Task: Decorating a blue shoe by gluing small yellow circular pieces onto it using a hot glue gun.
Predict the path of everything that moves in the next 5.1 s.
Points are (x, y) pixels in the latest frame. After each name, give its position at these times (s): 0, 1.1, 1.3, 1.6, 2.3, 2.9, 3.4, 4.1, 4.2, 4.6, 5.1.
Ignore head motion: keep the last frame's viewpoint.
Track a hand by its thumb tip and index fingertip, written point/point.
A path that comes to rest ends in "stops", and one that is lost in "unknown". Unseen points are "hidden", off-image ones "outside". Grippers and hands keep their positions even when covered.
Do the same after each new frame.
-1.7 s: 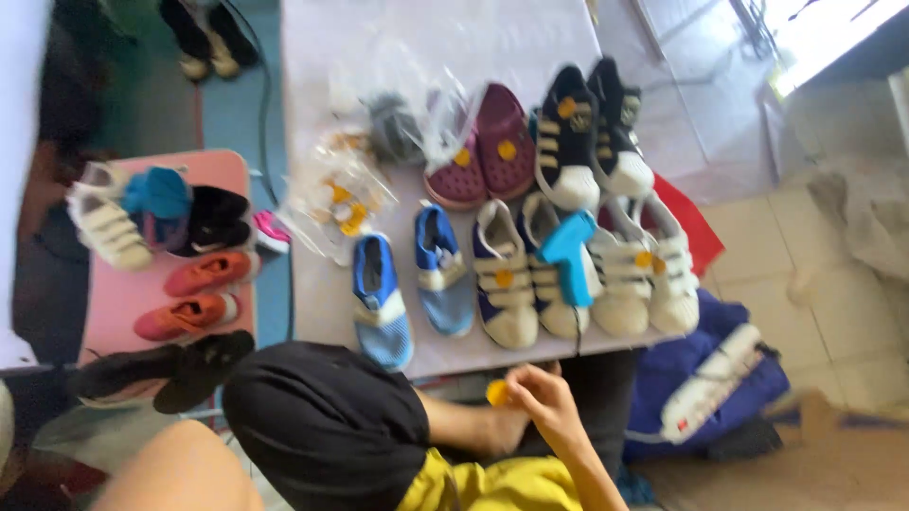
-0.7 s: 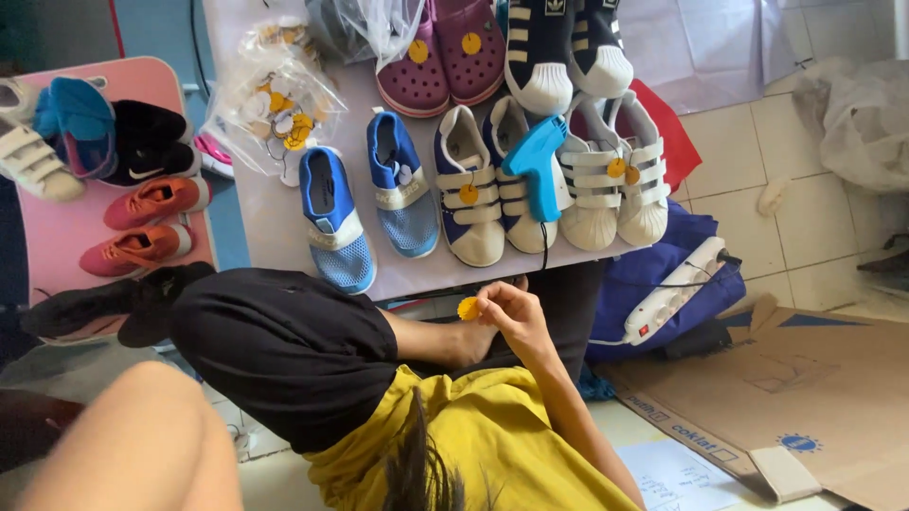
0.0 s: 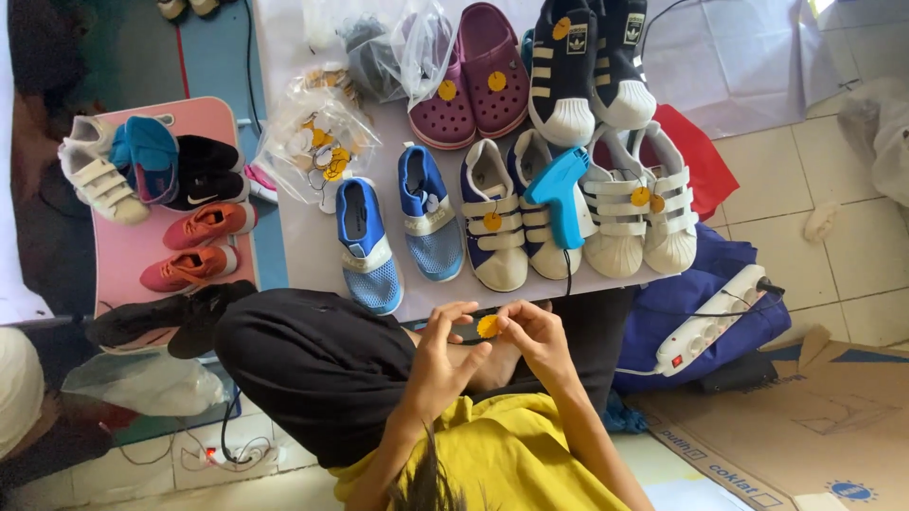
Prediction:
left hand: (490, 342)/(477, 307) (487, 336)/(484, 308) (491, 342)/(490, 313) (492, 341)/(489, 310) (491, 343)/(487, 313) (481, 338)/(496, 309) (484, 344)/(500, 313) (490, 349)/(495, 311) (490, 348)/(495, 316) (483, 340)/(489, 317) (485, 337)/(482, 310)

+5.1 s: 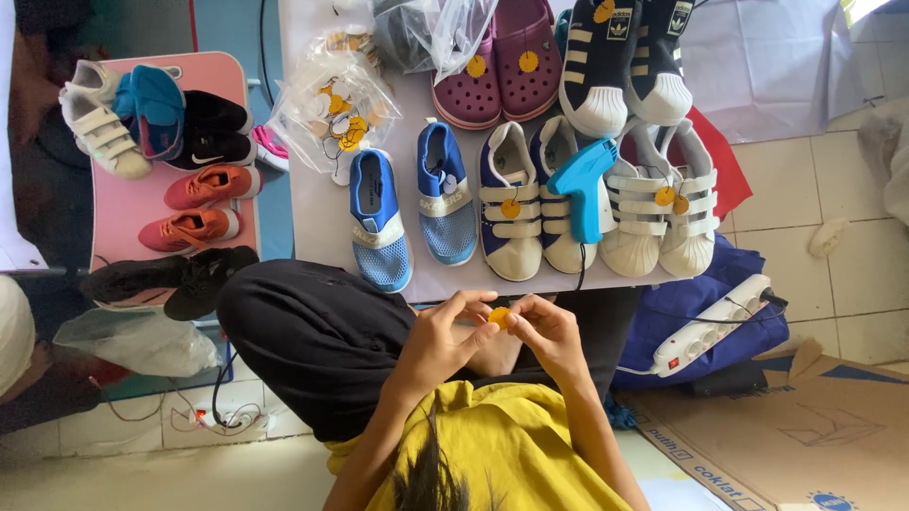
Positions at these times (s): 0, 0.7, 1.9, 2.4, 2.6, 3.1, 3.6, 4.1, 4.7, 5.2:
left hand: (499, 327)/(498, 299) (503, 327)/(508, 314) (502, 328)/(504, 315) (504, 328)/(504, 316) (504, 327)/(506, 315) (501, 325)/(502, 313) (499, 323)/(500, 313) (501, 324)/(501, 313) (500, 324)/(500, 320) (491, 312)/(485, 306)
right hand: (508, 317)/(507, 320) (517, 311)/(513, 321) (521, 304)/(512, 324) (513, 312)/(512, 320) (517, 308)/(513, 320) (518, 309)/(511, 325) (519, 307)/(514, 317) (511, 316)/(513, 319) (506, 320)/(506, 323) (519, 305)/(508, 286)

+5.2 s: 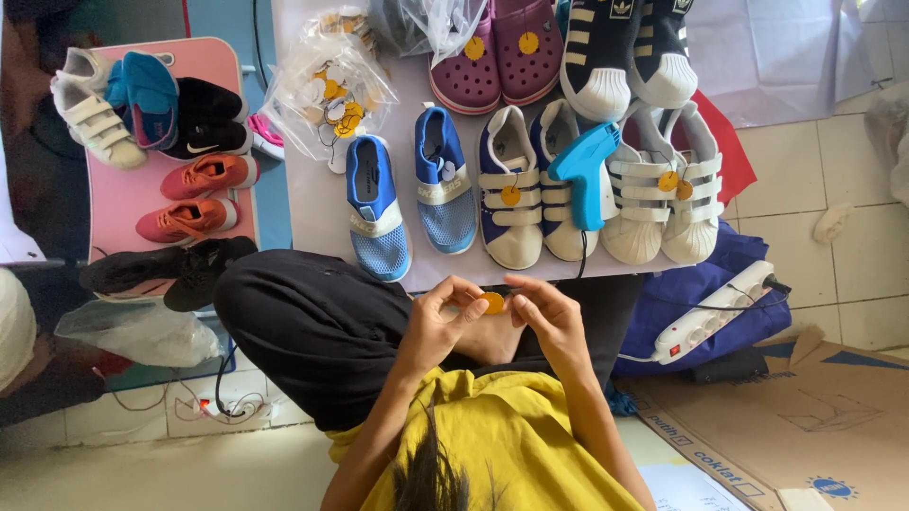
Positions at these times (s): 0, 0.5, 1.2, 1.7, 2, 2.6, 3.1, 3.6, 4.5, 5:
yellow round tag with black string: (491, 302) (492, 293) (498, 291) (499, 290) (504, 292) (506, 294) (508, 293) (511, 292) (523, 292) (508, 308)
left hand: (489, 305)/(484, 298) (489, 294)/(483, 293) (494, 296)/(486, 297) (496, 298)/(487, 299) (502, 301)/(497, 299) (508, 308)/(504, 296) (509, 309)/(506, 292) (505, 305)/(511, 293) (512, 302)/(516, 305) (495, 310)/(507, 311)
right hand: (518, 297)/(507, 277) (519, 295)/(516, 284) (511, 294)/(511, 292) (505, 293)/(507, 293) (512, 293)/(514, 295) (514, 293)/(517, 295) (517, 291)/(520, 294) (519, 291)/(521, 293) (523, 297)/(526, 298) (512, 307)/(515, 297)

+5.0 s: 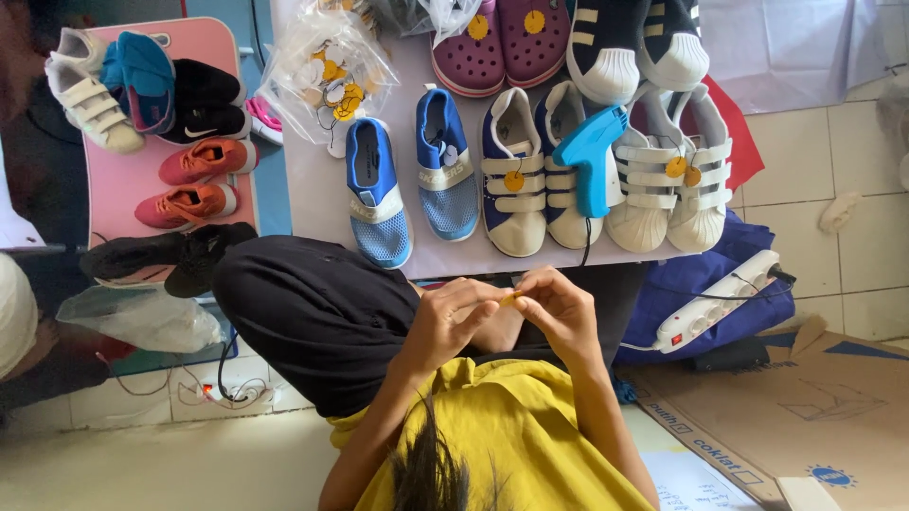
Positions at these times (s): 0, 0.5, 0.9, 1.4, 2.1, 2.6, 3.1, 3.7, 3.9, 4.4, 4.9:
yellow round tag with black string: (508, 299) (503, 304) (508, 304) (499, 313) (496, 312) (494, 320) (489, 321) (486, 320) (483, 321) (481, 338) (481, 341)
left hand: (496, 301)/(508, 302) (497, 311)/(499, 305) (500, 311)/(502, 305) (498, 305)/(509, 299) (498, 312)/(498, 310) (495, 301)/(495, 302) (435, 264)/(437, 261) (356, 253)/(359, 246) (354, 253)/(356, 247) (353, 257)/(355, 251) (322, 255)/(323, 249)
right hand: (513, 298)/(516, 287) (510, 306)/(513, 297) (510, 302)/(513, 297) (506, 310)/(510, 306) (502, 311)/(500, 298) (501, 317)/(500, 311) (499, 319)/(496, 310) (493, 319)/(491, 311) (491, 320)/(487, 313) (483, 336)/(479, 330) (484, 339)/(475, 333)

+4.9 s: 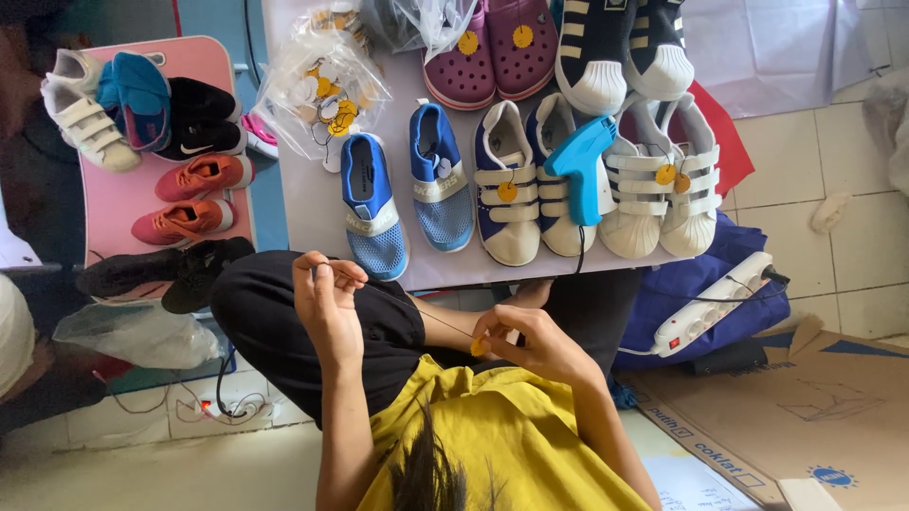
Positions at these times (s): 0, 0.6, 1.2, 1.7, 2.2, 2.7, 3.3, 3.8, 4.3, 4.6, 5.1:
yellow round tag with black string: (479, 346) (490, 318) hidden hidden hidden (526, 318) (520, 309) (515, 302) (521, 296) stops
left hand: (321, 265)/(322, 259) (453, 290)/(451, 291) (426, 279)/(425, 280) (447, 292)/(447, 292) (391, 291)/(390, 285) (371, 279)/(369, 275) (349, 273)/(348, 273) (352, 269)/(351, 268) (382, 265)/(381, 265) (387, 268)/(387, 267) (402, 268)/(402, 266)
right hand: (482, 344)/(473, 339) (497, 316)/(485, 308) (512, 316)/(495, 286) (503, 313)/(490, 285) (485, 319)/(481, 319) (524, 304)/(513, 289) (513, 312)/(506, 319) (518, 311)/(499, 283) (529, 301)/(513, 255) (535, 292)/(523, 256) (537, 289)/(529, 261)

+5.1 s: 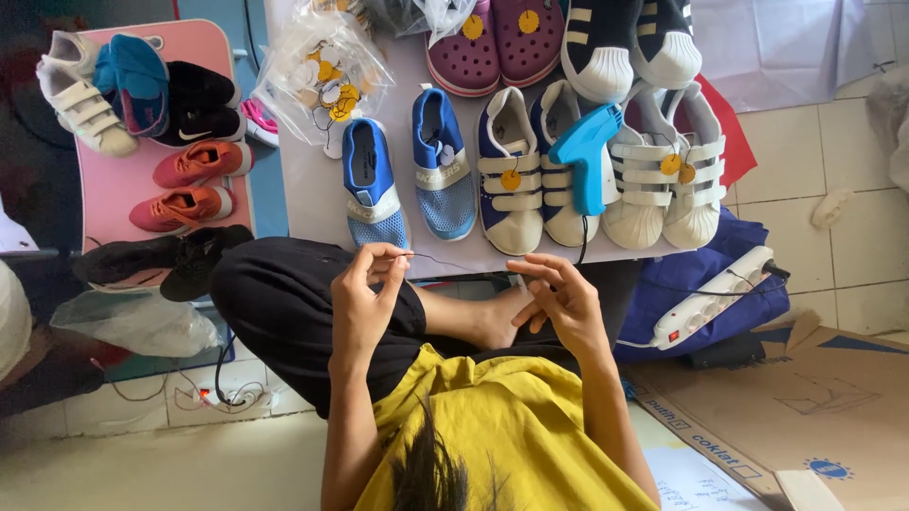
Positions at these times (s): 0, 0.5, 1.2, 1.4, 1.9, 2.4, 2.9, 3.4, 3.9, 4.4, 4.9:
yellow round tag with black string: (523, 284) (510, 270) hidden hidden hidden hidden hidden hidden hidden hidden hidden
blue slip-on mesh shoe: (374, 192) (374, 192) (374, 192) (374, 192) (378, 190) (393, 205) (493, 190) (474, 197) stops
left hand: (402, 258)/(402, 256) (478, 299)/(475, 297) (476, 289)/(475, 272) (394, 238)/(393, 220) (376, 201)/(367, 189) (391, 219)/(381, 215) (497, 220)/(492, 212) (483, 215)/(475, 208) (468, 232)/(451, 207) (467, 234)/(453, 226) (468, 234)/(451, 234)
right hand: (539, 281)/(530, 253) (502, 302)/(492, 281) (496, 307)/(494, 306) (502, 305)/(499, 305) (510, 305)/(507, 307) (516, 302)/(513, 303) (521, 301)/(517, 304) (519, 299)/(515, 301) (518, 301)/(517, 301) (512, 302)/(511, 297) (508, 294)/(507, 286)

